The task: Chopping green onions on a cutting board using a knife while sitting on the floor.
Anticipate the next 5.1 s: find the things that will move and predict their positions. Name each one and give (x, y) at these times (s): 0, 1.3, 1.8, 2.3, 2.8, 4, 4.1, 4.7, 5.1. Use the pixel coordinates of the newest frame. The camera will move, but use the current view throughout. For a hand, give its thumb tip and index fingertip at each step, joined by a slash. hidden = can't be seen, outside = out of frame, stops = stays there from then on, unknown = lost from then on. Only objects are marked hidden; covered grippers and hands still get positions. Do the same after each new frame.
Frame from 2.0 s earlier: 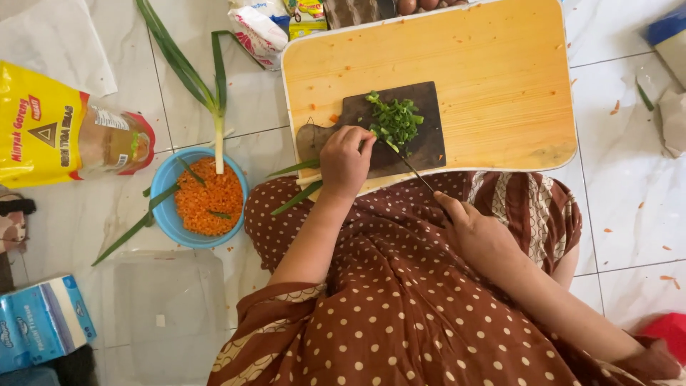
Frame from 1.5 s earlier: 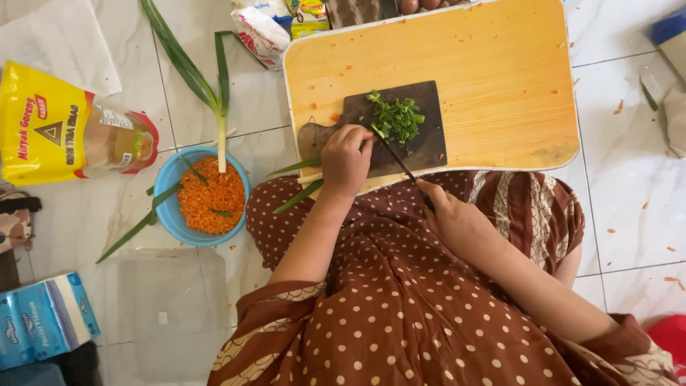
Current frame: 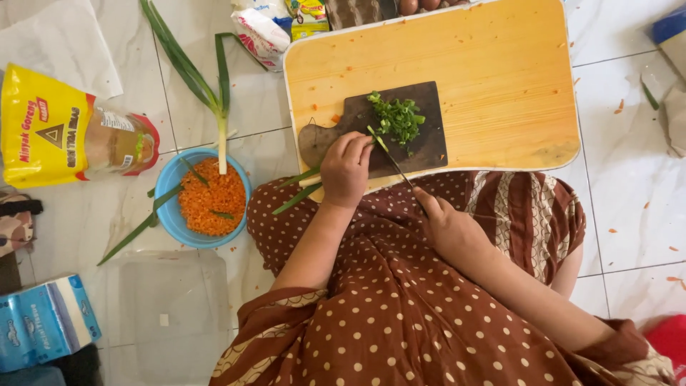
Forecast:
kitchen knife with dark handle: (400, 170) (402, 169) (399, 174) (382, 157) (387, 149) (404, 173) (406, 170) (384, 154) (410, 182)
right hand: (427, 221)/(420, 196) (426, 215)/(422, 190) (425, 224)/(419, 196) (411, 206)/(405, 181) (408, 198)/(403, 168) (422, 220)/(415, 190) (428, 218)/(424, 188) (410, 206)/(405, 178) (437, 236)/(433, 207)

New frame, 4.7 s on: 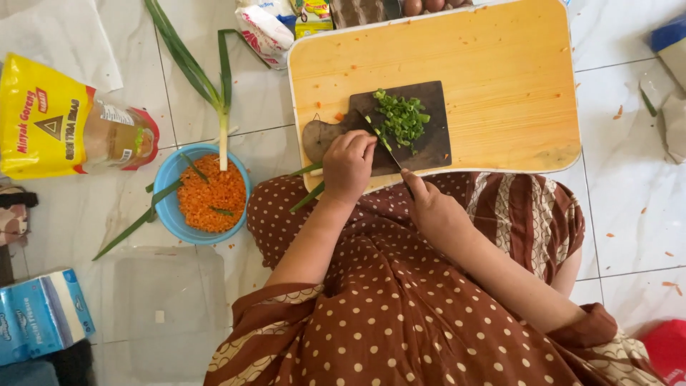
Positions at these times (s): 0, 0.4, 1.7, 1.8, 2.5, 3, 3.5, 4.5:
kitchen knife with dark handle: (388, 153) (414, 182) (393, 163) (386, 155) (395, 169) (398, 174) (410, 157) (411, 172)
left hand: (372, 143)/(374, 142) (372, 142)/(368, 143) (363, 135)/(362, 132) (362, 135)/(361, 133) (362, 137)/(359, 135) (365, 137)/(359, 136) (364, 145)/(363, 138) (378, 143)/(380, 140)
right hand: (413, 205)/(409, 178) (440, 236)/(436, 207) (412, 207)/(425, 205) (413, 201)/(420, 194) (417, 218)/(427, 214) (421, 225)/(431, 217) (422, 206)/(435, 202) (433, 227)/(444, 220)

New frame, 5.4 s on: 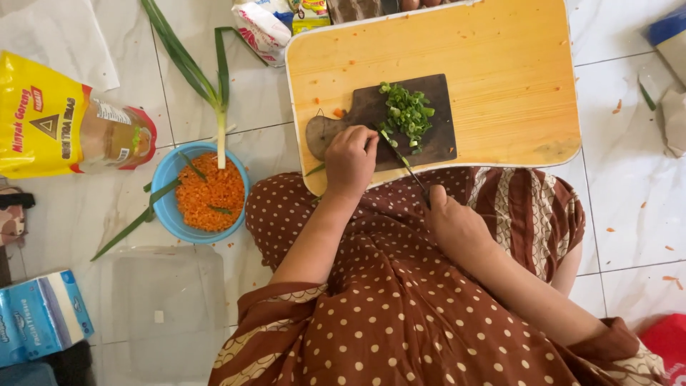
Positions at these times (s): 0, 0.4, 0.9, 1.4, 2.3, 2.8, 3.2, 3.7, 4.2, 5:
kitchen knife with dark handle: (406, 165) (405, 157) (395, 156) (407, 172) (410, 159) (403, 161) (399, 156) (404, 168) (394, 159) (397, 160)
right hand: (424, 212)/(439, 208) (421, 204)/(436, 200) (415, 206)/(426, 201) (429, 223)/(441, 218) (434, 210)/(426, 172) (432, 215)/(417, 183) (426, 210)/(409, 178) (435, 222)/(420, 187) (424, 211)/(409, 181) (422, 210)/(410, 179)

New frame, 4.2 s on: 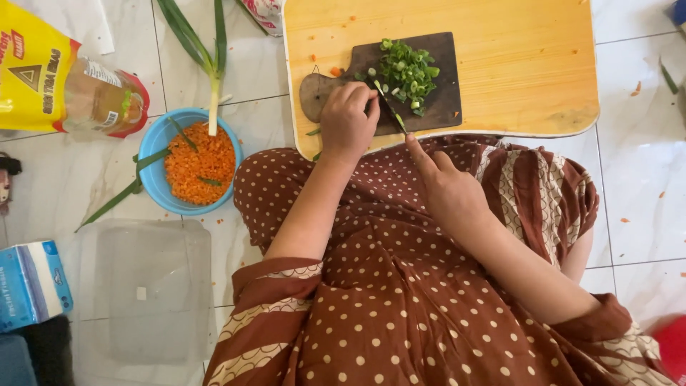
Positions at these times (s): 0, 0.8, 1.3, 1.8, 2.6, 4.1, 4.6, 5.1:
kitchen knife with dark handle: (396, 117) (398, 115) (403, 124) (411, 133) (405, 138) (407, 98) (398, 108) (384, 95)
bunch of green onion stalks: (317, 132) (316, 133) (315, 134) (373, 91) (369, 96) (368, 102) (378, 95) (375, 93)
left hand: (374, 99)/(373, 98) (372, 99)/(374, 96) (370, 99)/(370, 98) (373, 99)/(372, 98) (366, 104)/(366, 101) (365, 111)/(368, 100) (373, 100)/(374, 95) (374, 100)/(373, 97)
right hand: (426, 177)/(410, 141) (424, 173)/(411, 137) (432, 179)/(416, 143) (439, 193)/(427, 156) (436, 201)/(424, 161) (425, 161)/(422, 120) (423, 173)/(412, 132) (416, 165)/(399, 121)

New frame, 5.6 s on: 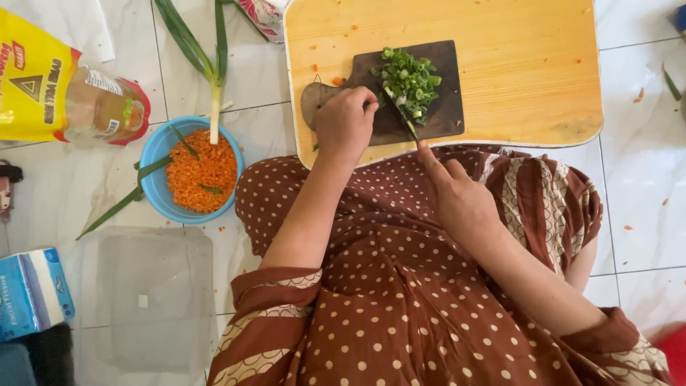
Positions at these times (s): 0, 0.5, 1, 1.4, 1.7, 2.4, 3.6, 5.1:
kitchen knife with dark handle: (407, 122) (391, 115) (417, 138) (397, 128) (412, 146) (397, 130) (404, 140) (403, 130)
left hand: (377, 110)/(373, 106) (375, 108)/(373, 106) (375, 108)/(371, 107) (374, 109)/(372, 108) (374, 112)/(372, 110) (371, 115)/(372, 110) (372, 115)/(370, 112) (363, 103)/(364, 97)
right hand: (430, 181)/(419, 145) (414, 175)/(402, 138) (440, 200)/(432, 162) (427, 187)/(414, 152) (441, 207)/(432, 170) (423, 187)/(412, 149) (435, 203)/(423, 161) (428, 188)/(417, 151)

